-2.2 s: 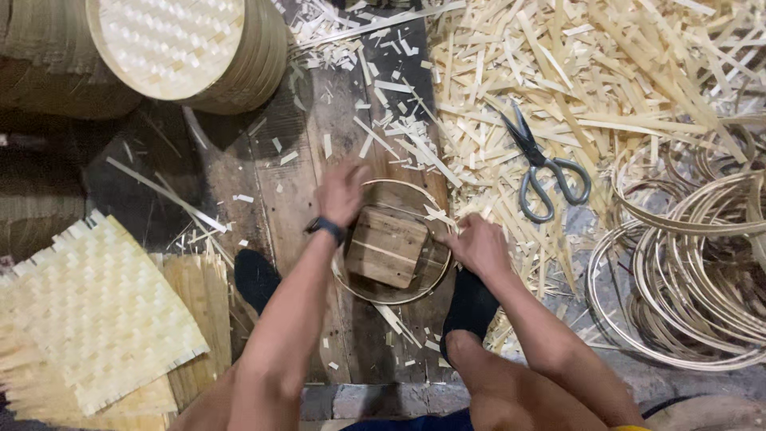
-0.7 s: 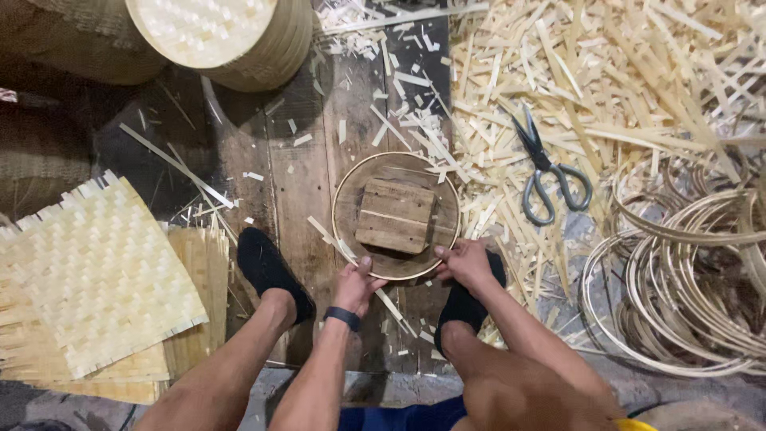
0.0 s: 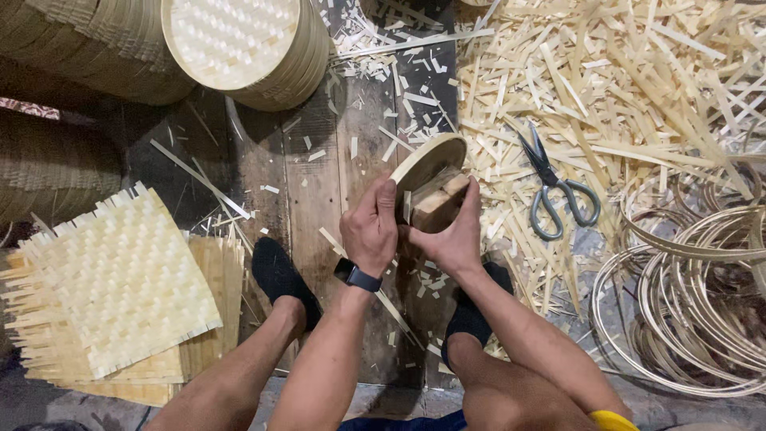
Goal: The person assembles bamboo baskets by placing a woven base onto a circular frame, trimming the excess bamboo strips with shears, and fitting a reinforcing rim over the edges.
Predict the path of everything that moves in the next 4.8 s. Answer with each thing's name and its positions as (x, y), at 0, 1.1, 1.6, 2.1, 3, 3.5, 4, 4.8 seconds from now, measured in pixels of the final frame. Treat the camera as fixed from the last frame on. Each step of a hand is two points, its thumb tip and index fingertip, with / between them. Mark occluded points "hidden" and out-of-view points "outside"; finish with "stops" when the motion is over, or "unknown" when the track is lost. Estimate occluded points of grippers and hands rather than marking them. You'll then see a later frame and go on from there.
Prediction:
round woven bamboo tray: (424, 171) (432, 183) (373, 198) (338, 205) (408, 160) outside (205, 7) (233, 9)
round wooden mold: (436, 192) (431, 207) (447, 240) (424, 202) (340, 202) stops
woven bamboo mat: (122, 280) (122, 280) (122, 280) (122, 280) (122, 280) (122, 280) (122, 280) (133, 175)
left hand: (387, 184)/(389, 174) (411, 200)/(406, 178) (336, 171)/(340, 165) (265, 162)/(272, 170) (390, 234)/(405, 218) (246, 84)/(255, 60) (255, 92)/(254, 67) (221, 255)/(205, 232)
right hand: (404, 228)/(475, 175) (400, 246)/(458, 178) (450, 285)/(475, 213) (444, 260)/(443, 233) (462, 272)/(458, 266) (461, 268)/(457, 262) (460, 265)/(456, 260) (460, 255)/(457, 251)

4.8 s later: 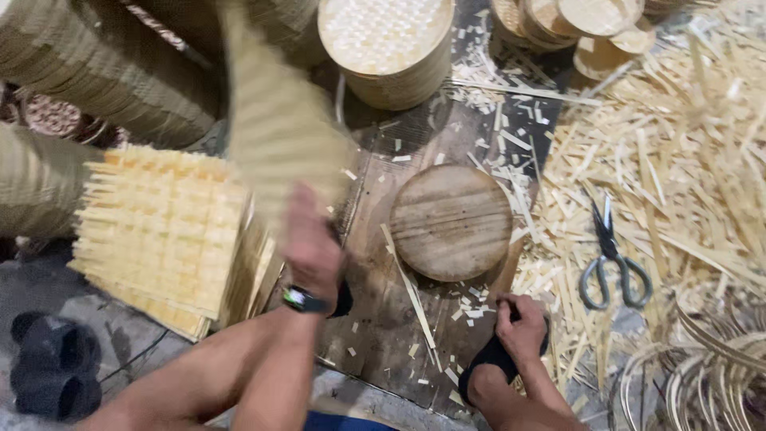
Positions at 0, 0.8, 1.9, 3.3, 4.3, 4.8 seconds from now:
woven bamboo mat: (281, 126) (462, 236) (507, 252) stops
thin bamboo hoop: hidden hidden outside (632, 318) (549, 348) (554, 282)
left hand: (312, 222)/(310, 197) (400, 239)/(391, 237) (407, 210)/(374, 185) (567, 226)/(580, 220) (534, 221)/(536, 271) (488, 176)/(475, 207)
right hand: (504, 302)/(502, 297) (516, 261)/(520, 260) outside outside (556, 269)/(574, 241) (725, 244)/(671, 256)

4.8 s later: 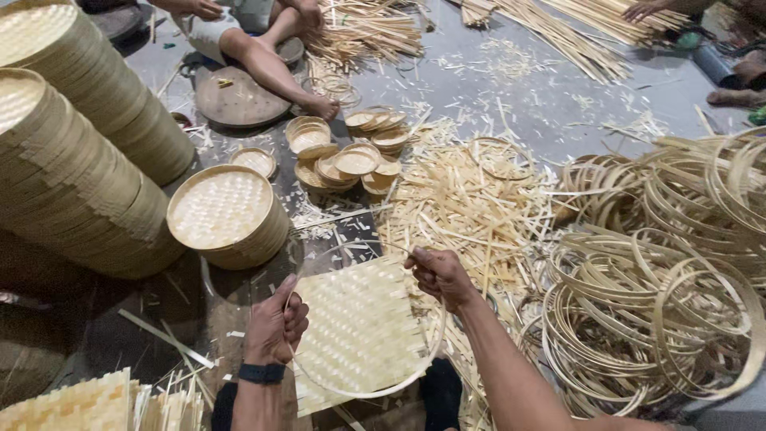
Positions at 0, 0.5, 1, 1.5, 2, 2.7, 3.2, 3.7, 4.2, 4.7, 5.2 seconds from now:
woven bamboo mat: (357, 332) (357, 332) (357, 332) (357, 332) (357, 332) (357, 332) (357, 332) (342, 313) (340, 314) (342, 306) (337, 318)
thin bamboo hoop: (365, 321) (368, 324) (354, 300) (340, 331) (343, 328) (345, 332) (343, 341) (348, 329) (349, 330) (347, 324) (342, 333)
left hand: (290, 279)/(292, 304) (297, 279)/(295, 300) (272, 293)/(286, 307) (284, 341)/(278, 336) (291, 347)/(282, 345) (292, 350)/(283, 348) (292, 355)/(287, 354) (322, 287)/(322, 283) (321, 287)/(320, 282) (324, 284)/(326, 281) (327, 281)/(322, 294)
right hand: (417, 249)/(408, 268) (412, 259)/(419, 283) (415, 252)/(418, 278) (390, 306)/(393, 299) (388, 308)/(392, 300) (389, 311)/(394, 305) (389, 315)/(395, 309) (335, 405)/(321, 354) (335, 403)/(320, 355) (327, 389)/(319, 352) (339, 284)/(338, 285)

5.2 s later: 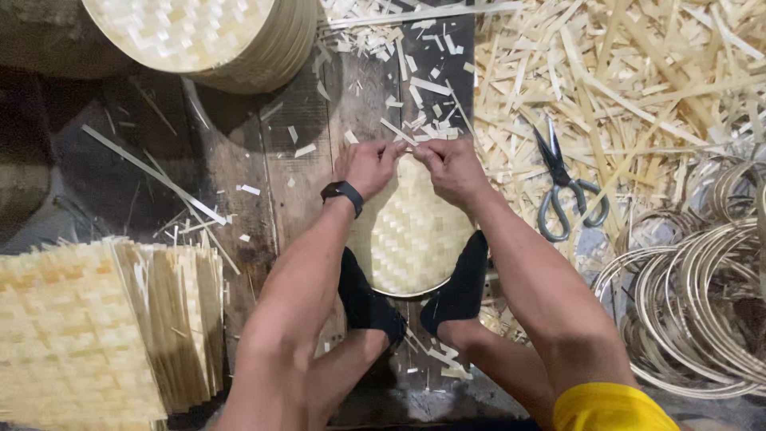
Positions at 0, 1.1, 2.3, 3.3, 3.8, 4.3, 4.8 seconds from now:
woven bamboo mat: (410, 221) (413, 227) (413, 221) (426, 228) (430, 238) (429, 238) (420, 232)
thin bamboo hoop: (410, 224) (410, 219) (409, 222) (418, 227) (424, 234) (424, 236) (416, 232)
large metal shears: (560, 178) (560, 178) (550, 227) (492, 192) (500, 196) (494, 195) (493, 194)
left hand: (401, 144)/(391, 156) (398, 190)/(359, 187) (433, 264)/(419, 200) (447, 249)/(426, 187) (435, 272)/(450, 206) (465, 240)/(396, 194) (449, 260)/(434, 197)
right hand: (419, 155)/(417, 154) (616, 182)/(631, 180) (520, 266)/(528, 261) (497, 213)/(523, 201) (514, 209)/(528, 203) (503, 213)/(526, 198) (498, 209)/(518, 208)

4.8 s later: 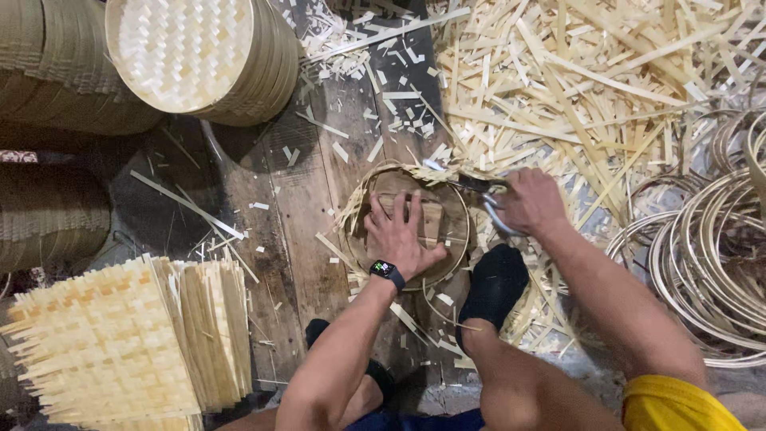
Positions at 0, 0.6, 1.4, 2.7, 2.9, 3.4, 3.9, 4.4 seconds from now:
round wooden mold: (408, 225) (402, 234) (405, 235) (403, 237) (400, 236) (403, 237) stops
woven bamboo mat: (405, 224) (400, 233) (405, 235) (403, 237) (400, 236) (403, 237) stops
thin bamboo hoop: (406, 226) (400, 235) (405, 236) stops
large metal shears: (481, 186) (480, 193) (476, 202) (476, 195) (479, 197) (467, 194) (464, 198) (479, 205)
left hand: (442, 251)/(418, 192) (411, 277)/(431, 224) (439, 259)/(405, 198) (442, 246)/(401, 195) (438, 252)/(410, 194) (425, 280)/(436, 216) (408, 282)/(443, 235) (423, 284)/(422, 200)

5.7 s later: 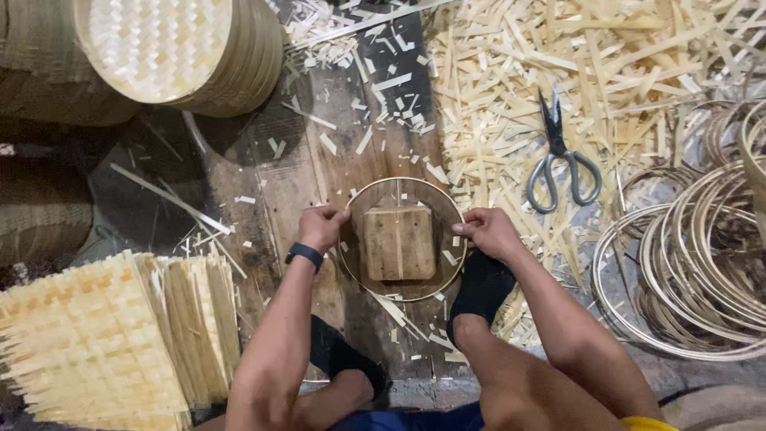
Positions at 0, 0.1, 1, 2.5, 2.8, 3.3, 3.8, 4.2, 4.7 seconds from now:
round wooden mold: (400, 241) (401, 243) (387, 217) (444, 229) (446, 239) (377, 206) stops
woven bamboo mat: (401, 239) (402, 241) (390, 217) (430, 198) (383, 206) (311, 210) (361, 200) (366, 116) (138, 6)
thin bamboo hoop: (401, 239) (402, 241) (390, 217) (430, 198) (383, 206) (311, 210) (361, 200) (366, 116) (138, 6)
left hand: (350, 211)/(343, 213) (348, 216)/(346, 216) (347, 251)/(352, 249) (405, 235)/(397, 198) (345, 210)/(343, 189) (219, 203)/(241, 219) (399, 216)/(382, 189) (350, 192)/(363, 174) (201, 97)/(203, 60)
right hand: (455, 228)/(459, 226) (456, 227)/(459, 226) (443, 235)/(442, 237) (432, 249)/(448, 193) (480, 261)/(474, 207) (459, 223)/(438, 224) (452, 248)/(452, 245) (450, 245)/(449, 242) (450, 244)/(450, 239)

